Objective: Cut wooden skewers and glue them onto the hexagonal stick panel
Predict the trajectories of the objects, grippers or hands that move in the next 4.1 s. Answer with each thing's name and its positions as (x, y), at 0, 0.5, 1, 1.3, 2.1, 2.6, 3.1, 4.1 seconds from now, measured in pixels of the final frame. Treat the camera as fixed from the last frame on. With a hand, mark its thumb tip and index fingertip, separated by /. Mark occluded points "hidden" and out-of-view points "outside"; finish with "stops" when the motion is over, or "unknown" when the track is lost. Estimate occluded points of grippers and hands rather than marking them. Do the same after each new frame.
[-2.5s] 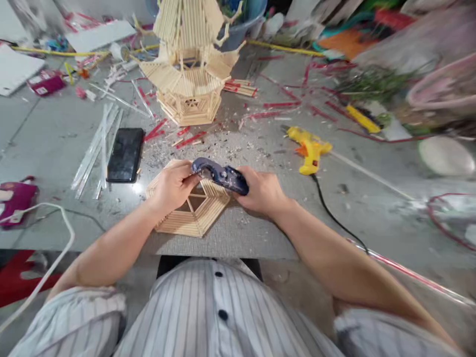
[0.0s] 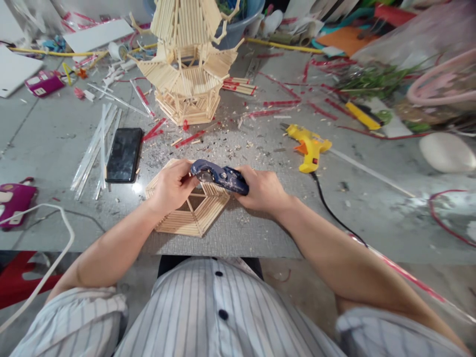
blue cutting pliers: (225, 177) (225, 176) (230, 160) (228, 164) stops
left hand: (200, 174)/(198, 179) (203, 174)/(199, 179) (204, 185)/(201, 191) (203, 196)/(200, 200) (204, 200)/(201, 205) (200, 201)/(202, 204) stops
right hand: (235, 190)/(233, 175) (235, 190)/(233, 176) (227, 178)/(239, 154) stops

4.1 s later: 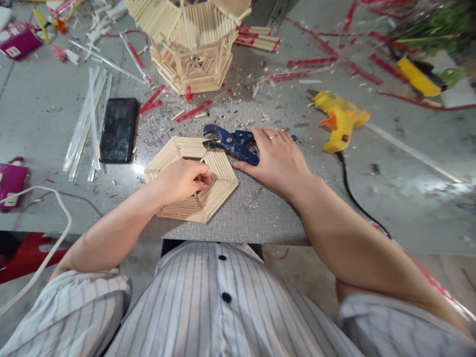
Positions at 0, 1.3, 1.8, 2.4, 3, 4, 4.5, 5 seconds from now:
blue cutting pliers: (237, 143) (238, 138) (238, 138) (238, 138) (237, 116) (260, 102) stops
yellow hot glue gun: (341, 115) (341, 115) (341, 110) (359, 90) (387, 61) (358, 65) (329, 95) (289, 110)
hexagonal stick panel: (192, 178) (192, 178) (192, 178) (192, 178) (192, 178) (182, 169) (181, 178) (201, 178)
left hand: (203, 185)/(206, 188) (202, 184)/(213, 179) (185, 168)/(193, 165) (214, 184)/(226, 167) (253, 155)/(256, 136) (199, 181)/(209, 173) (193, 190)/(203, 187) (155, 143)/(162, 132)
right hand: (233, 161)/(246, 129) (286, 115)/(291, 110) (329, 121)/(350, 114) unknown

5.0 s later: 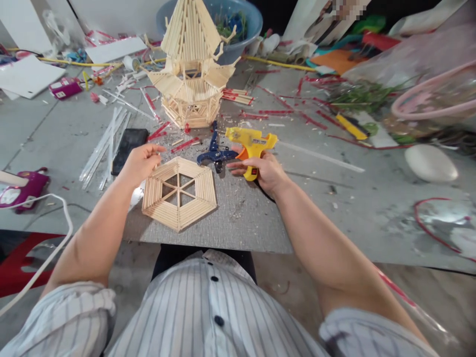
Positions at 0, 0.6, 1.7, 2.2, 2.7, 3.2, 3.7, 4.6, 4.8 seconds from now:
yellow hot glue gun: (253, 143) (259, 143) (271, 141) (244, 164) (242, 168) (240, 168) (237, 170) (233, 176) (234, 177)
left hand: (161, 161)/(167, 154) (159, 154)/(159, 145) (187, 155)/(184, 151) (189, 152)/(184, 158) (192, 159)/(190, 156) (193, 155)/(187, 158) stops
right hand: (242, 162)/(242, 148) (249, 162)/(246, 151) (256, 158)/(258, 153) (228, 177)/(233, 173) (227, 178)/(234, 172) (228, 178)/(233, 174) (225, 181)/(229, 174) (222, 187)/(229, 182) (223, 187)/(228, 183)

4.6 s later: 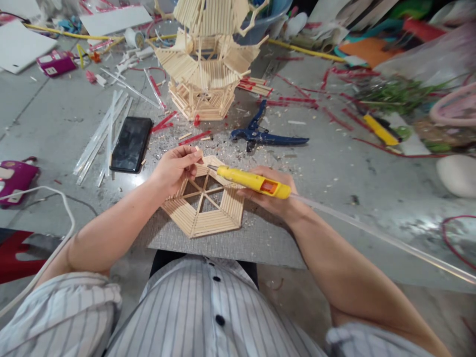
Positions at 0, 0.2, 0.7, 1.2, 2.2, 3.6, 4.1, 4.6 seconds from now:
short wooden skewer piece: (200, 157) (200, 157) (201, 156) (201, 157) (202, 158) (211, 169) stops
left hand: (202, 154)/(197, 157) (202, 154)/(197, 157) (203, 154)/(198, 157) (203, 154)/(197, 157) (206, 155)/(199, 159) (214, 172)/(215, 171) stops

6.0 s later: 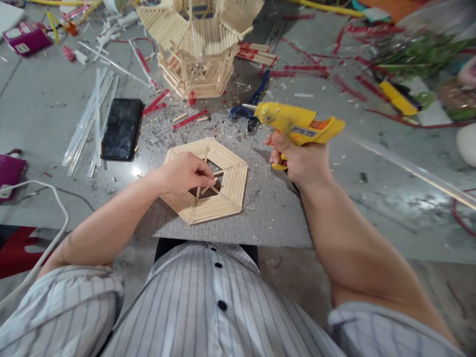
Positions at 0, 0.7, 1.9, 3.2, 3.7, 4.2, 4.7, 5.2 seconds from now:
short wooden skewer piece: (214, 184) (212, 190) (212, 192) (209, 192) stops
left hand: (211, 184)/(212, 187) (211, 190)/(210, 194) (209, 191)/(211, 194) (208, 191)/(207, 197) (208, 191)/(209, 196) (207, 192)/(206, 198) stops
right hand: (266, 136)/(277, 139) (266, 139)/(274, 142) (267, 140)/(271, 144) (261, 142)/(270, 143) (260, 142)/(270, 145) (260, 142)/(269, 144) (259, 143)/(269, 145) (262, 141)/(269, 145)

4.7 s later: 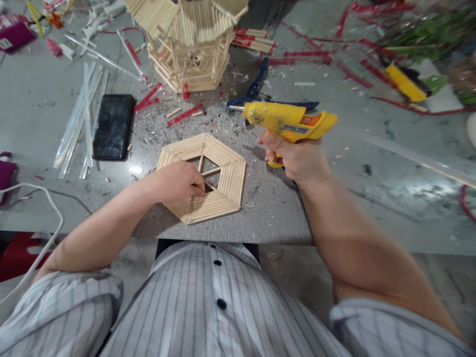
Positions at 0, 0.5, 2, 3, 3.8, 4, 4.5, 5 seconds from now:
yellow hot glue gun: (288, 121) (287, 120) (287, 120) (335, 104) (353, 107) (359, 108) (373, 111) (373, 111)
left hand: (201, 191)/(202, 199) (201, 192)/(202, 199) (204, 191)/(203, 196) (184, 149)/(183, 144) (180, 157)/(183, 146) (183, 159)/(188, 147) (183, 166)/(198, 147) (190, 168)/(190, 169)
right hand: (255, 137)/(267, 139) (259, 135)/(266, 139) (257, 136)/(267, 139) (321, 105)/(327, 106) unknown

